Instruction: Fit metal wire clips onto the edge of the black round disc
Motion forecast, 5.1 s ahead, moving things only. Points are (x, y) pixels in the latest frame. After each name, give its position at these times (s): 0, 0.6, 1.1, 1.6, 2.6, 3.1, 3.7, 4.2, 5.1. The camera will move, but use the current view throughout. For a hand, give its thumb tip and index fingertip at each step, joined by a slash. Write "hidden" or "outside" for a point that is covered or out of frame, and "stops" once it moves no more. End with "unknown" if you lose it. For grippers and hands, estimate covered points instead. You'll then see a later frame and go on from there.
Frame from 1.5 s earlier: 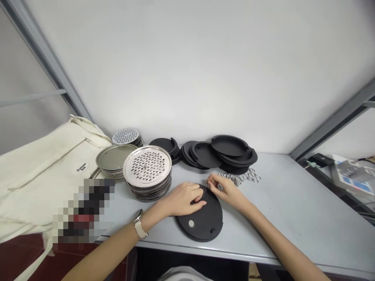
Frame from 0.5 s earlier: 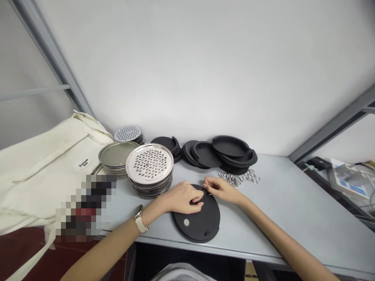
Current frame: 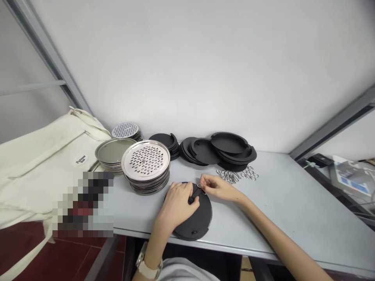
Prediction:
metal wire clip: (201, 188) (204, 190) (203, 193) (203, 193) (216, 189) (205, 191) (200, 188) stops
right hand: (202, 188)/(207, 189) (201, 184)/(207, 191) (199, 185)/(207, 191) (199, 186)/(208, 191) (211, 182)/(218, 187) (200, 185)/(206, 191) (199, 185)/(203, 190) (200, 186)/(199, 189) (202, 188)/(198, 186)

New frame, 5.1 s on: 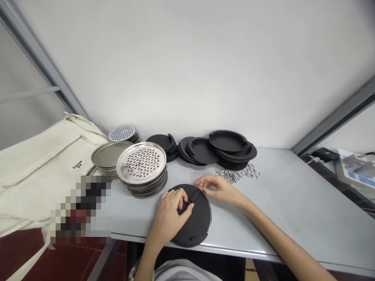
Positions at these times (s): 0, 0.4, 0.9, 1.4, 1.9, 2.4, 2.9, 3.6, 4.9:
metal wire clip: (200, 188) (199, 190) (198, 189) (200, 191) (201, 198) stops
left hand: (188, 204)/(186, 205) (188, 204)/(186, 205) (188, 204)/(186, 205) (189, 205)/(186, 207) (188, 211)/(183, 206) (188, 210)/(183, 206) (190, 210)/(183, 206) (190, 213)/(183, 202) (194, 207)/(194, 205)
right hand: (200, 189)/(196, 187) (199, 188)/(195, 188) (200, 192)/(195, 189) (206, 195)/(195, 190) (210, 204)/(196, 195) (208, 206)/(198, 196) (207, 206)/(199, 199) stops

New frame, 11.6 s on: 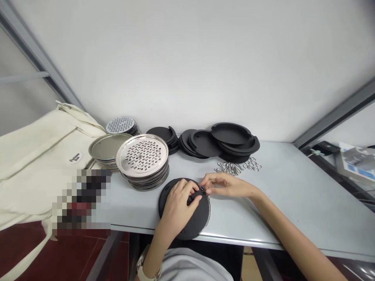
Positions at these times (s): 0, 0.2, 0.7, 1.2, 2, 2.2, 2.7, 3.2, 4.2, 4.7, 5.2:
right hand: (209, 192)/(202, 188) (210, 196)/(201, 188) (211, 200)/(203, 190) (212, 200)/(201, 188) (211, 198)/(198, 187) (212, 198)/(199, 188) (212, 198)/(199, 188) (211, 199)/(200, 188) (208, 195)/(199, 185) stops

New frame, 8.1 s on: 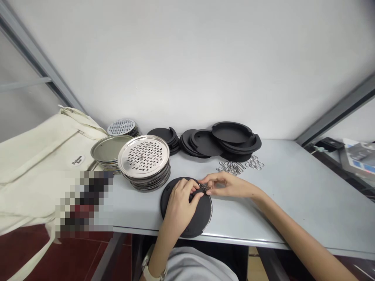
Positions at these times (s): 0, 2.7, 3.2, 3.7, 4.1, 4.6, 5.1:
right hand: (210, 193)/(200, 185) (212, 185)/(200, 184) (209, 188)/(203, 183) (210, 183)/(211, 186) (207, 182)/(211, 187) (204, 184)/(201, 182) (209, 190)/(199, 183)

